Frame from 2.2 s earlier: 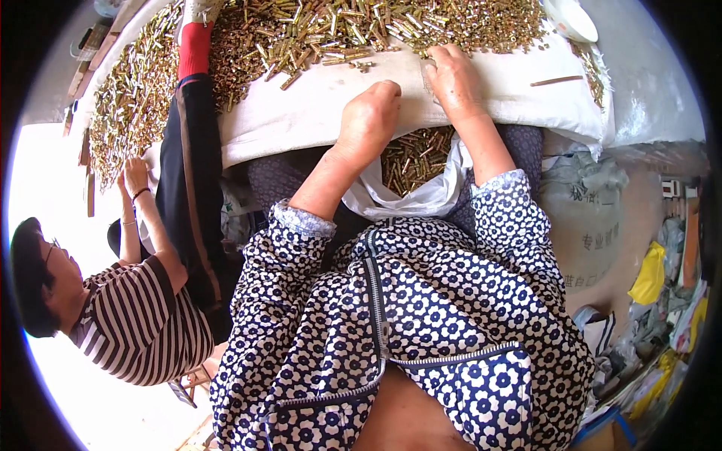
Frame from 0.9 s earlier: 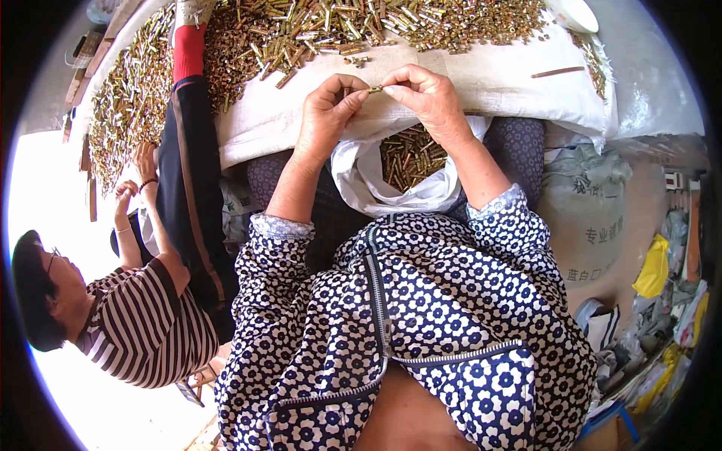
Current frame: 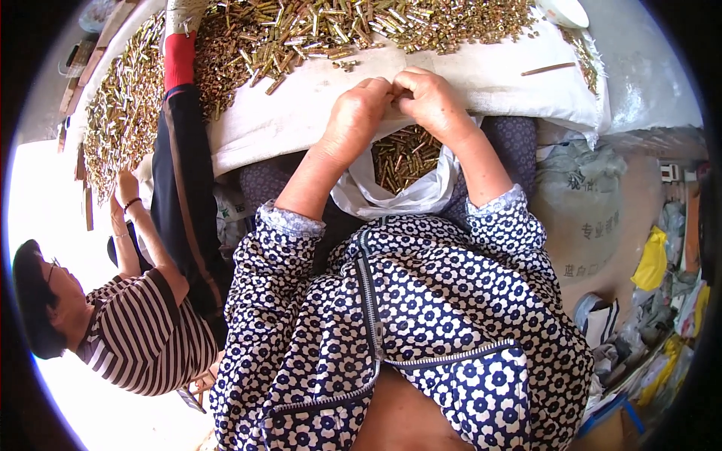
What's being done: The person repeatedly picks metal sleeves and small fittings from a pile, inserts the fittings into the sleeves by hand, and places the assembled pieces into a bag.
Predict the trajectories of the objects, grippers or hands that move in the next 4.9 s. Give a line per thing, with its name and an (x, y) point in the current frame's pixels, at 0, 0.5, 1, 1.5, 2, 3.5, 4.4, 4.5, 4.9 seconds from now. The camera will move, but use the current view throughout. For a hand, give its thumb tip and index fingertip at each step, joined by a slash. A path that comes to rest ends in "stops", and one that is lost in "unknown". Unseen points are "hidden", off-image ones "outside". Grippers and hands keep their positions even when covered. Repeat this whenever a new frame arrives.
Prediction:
left hand: (386, 98)/(391, 91) (381, 84)/(382, 88) (363, 76)/(365, 76) (366, 80)/(366, 79) (365, 79)/(365, 80) (373, 81)/(377, 88) (333, 51)/(331, 49) (339, 54)/(336, 51) (358, 88)/(356, 79)
right hand: (400, 102)/(397, 93) (417, 66)/(416, 53) (387, 88)/(385, 80) (391, 84)/(389, 78) (389, 82)/(387, 79) (438, 59)/(437, 47) (431, 59)/(430, 54) (427, 59)/(428, 56) (392, 78)/(389, 73)

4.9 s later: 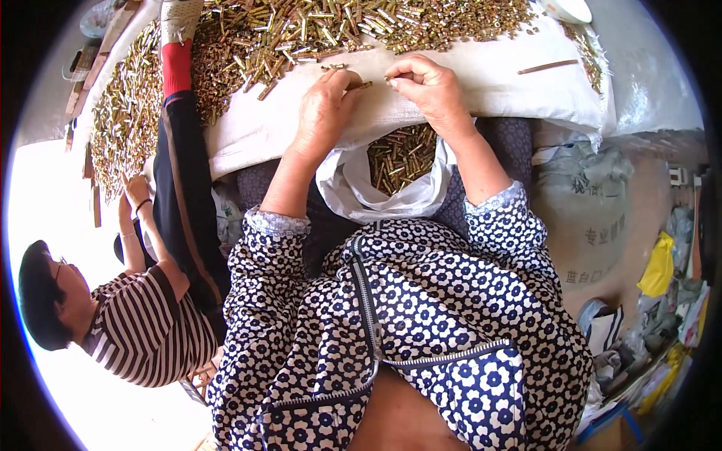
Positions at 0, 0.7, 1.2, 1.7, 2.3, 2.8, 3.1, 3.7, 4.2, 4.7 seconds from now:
left hand: (357, 92)/(355, 83) (360, 92)/(358, 88) (356, 87)/(355, 86) (385, 103)/(388, 97) (319, 74)/(321, 65) (340, 40)/(346, 39) (335, 43)/(342, 35) (320, 54)/(324, 47) (342, 74)/(347, 71) (344, 82)/(347, 77)
right hand: (391, 82)/(387, 77) (382, 90)/(380, 84) (380, 94)/(379, 87) (408, 94)/(403, 86) (442, 61)/(439, 48) (436, 60)/(430, 53) (422, 63)/(415, 58) (408, 71)/(402, 67) (381, 85)/(378, 80) (377, 92)/(375, 85)

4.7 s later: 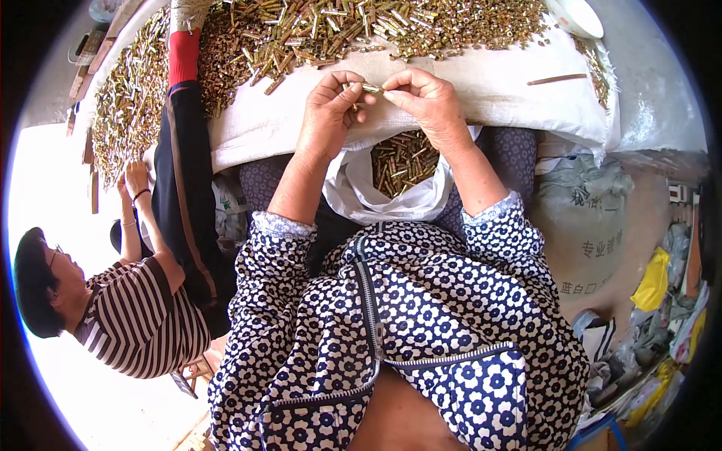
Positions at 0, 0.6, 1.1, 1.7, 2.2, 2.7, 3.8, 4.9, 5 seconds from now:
brass-colored metal sleeve: hidden hidden hidden (375, 103) (375, 128) hidden hidden hidden hidden
brass-colored metal sleeve: hidden hidden hidden hidden hidden hidden (344, 72) (362, 93) (363, 93)
left hand: (355, 83)/(359, 79) (357, 85)/(360, 83) (396, 101)/(395, 96) (363, 93)/(369, 97) (378, 114)/(380, 110) (384, 137)/(387, 125) (343, 81)/(340, 75) (344, 86)/(343, 85) (345, 86)/(345, 86)
right hand: (387, 95)/(385, 88) (390, 94)/(387, 87) (415, 88)/(410, 80) (411, 67)/(408, 59) (411, 77)/(409, 68) (413, 70)/(409, 68) (412, 84)/(407, 77) (379, 102)/(376, 95) (379, 103)/(376, 95)

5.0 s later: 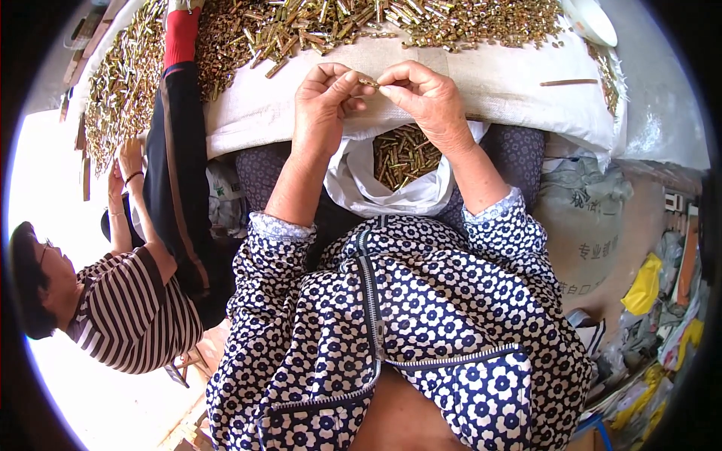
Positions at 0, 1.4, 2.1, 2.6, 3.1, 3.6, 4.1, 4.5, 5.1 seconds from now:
white bag of metal sleeves: (397, 168) (412, 163) (418, 165) (426, 166) (422, 165) (419, 163) (416, 161) stops
left hand: (349, 72)/(348, 72) (412, 197)/(427, 185) (430, 215)/(448, 204) (439, 218)/(456, 207) (440, 214)/(450, 209) (438, 215)/(452, 205) (435, 210)/(448, 201) (431, 208)/(447, 200) (429, 203)/(436, 197)
right hand: (384, 92)/(381, 84) (467, 162)/(466, 160) (461, 173)/(457, 172) (459, 156)/(456, 154) (445, 168)/(439, 159) (438, 160)/(435, 153) (450, 150)/(442, 142) (456, 146)/(448, 138) (455, 143)/(447, 136)

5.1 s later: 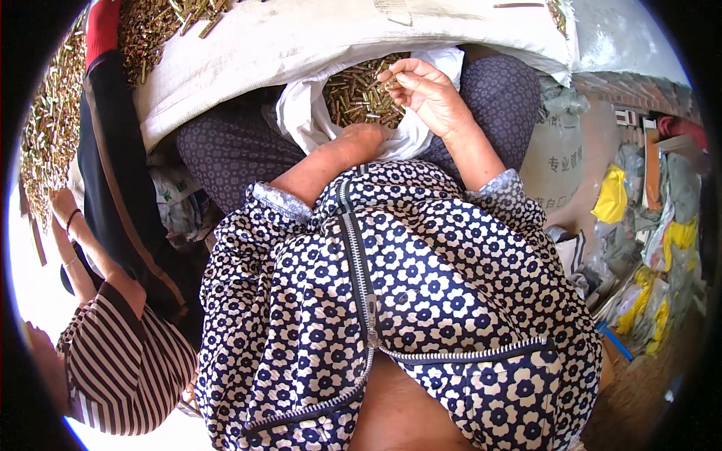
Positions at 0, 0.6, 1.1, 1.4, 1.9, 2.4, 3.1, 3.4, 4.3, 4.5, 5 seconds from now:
brass-colored metal sleeve: (389, 82) (387, 85) (453, 30) (381, 22) (375, 42) hidden hidden hidden hidden hidden hidden
brass-colored metal sleeve: hidden hidden hidden hidden hidden hidden hidden hidden hidden (316, 4) (335, 14)
left hand: (385, 146)/(391, 139) (381, 148)/(397, 137) (376, 144)/(392, 140) (377, 145)/(387, 141) (380, 135)/(381, 133) (378, 134)/(382, 134) outside outside outside (310, 2)/outside (324, 23)/(323, 19)
right hand: (405, 73)/(394, 69) (399, 75)/(392, 70) (467, 46)/(471, 30) (399, 37)/(397, 22) (395, 44)/(394, 38) outside (380, 1)/outside outside (383, 6)/(377, 0) (372, 6)/outside (358, 10)/(355, 4)

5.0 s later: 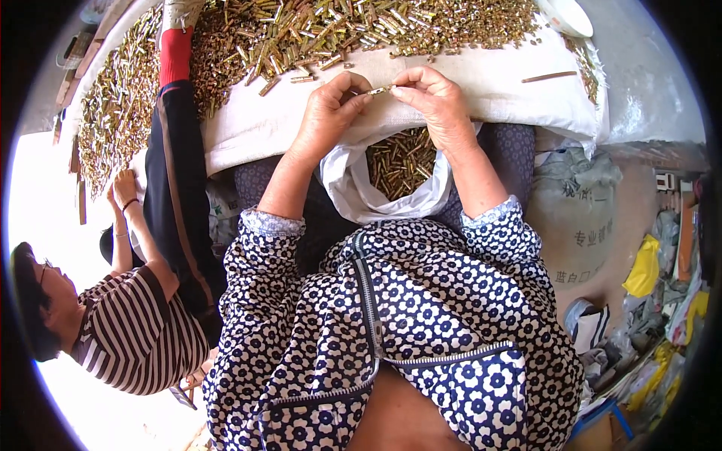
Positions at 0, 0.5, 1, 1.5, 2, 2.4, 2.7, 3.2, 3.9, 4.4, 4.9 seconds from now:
brass-colored metal sleeve: hidden hidden hidden hidden hidden (349, 72) (355, 89) (361, 93) hidden hidden hidden
left hand: (368, 97)/(367, 93) (366, 91)/(366, 91) (371, 87)/(372, 89) (392, 104)/(395, 98) (330, 63)/(329, 60) (344, 68)/(346, 64) (341, 83)/(346, 81) (347, 88)/(351, 87) (378, 98)/(376, 95) (345, 80)/(348, 78) (337, 83)/(341, 85)
right hand: (396, 89)/(395, 83) (391, 93)/(388, 88) (390, 99)/(390, 91) (424, 79)/(421, 62) (428, 67)/(428, 61) (390, 90)/(387, 84) (377, 99)/(375, 93) (379, 96)/(376, 94) (397, 67)/(389, 55) (406, 73)/(399, 67) (376, 91)/(376, 88)

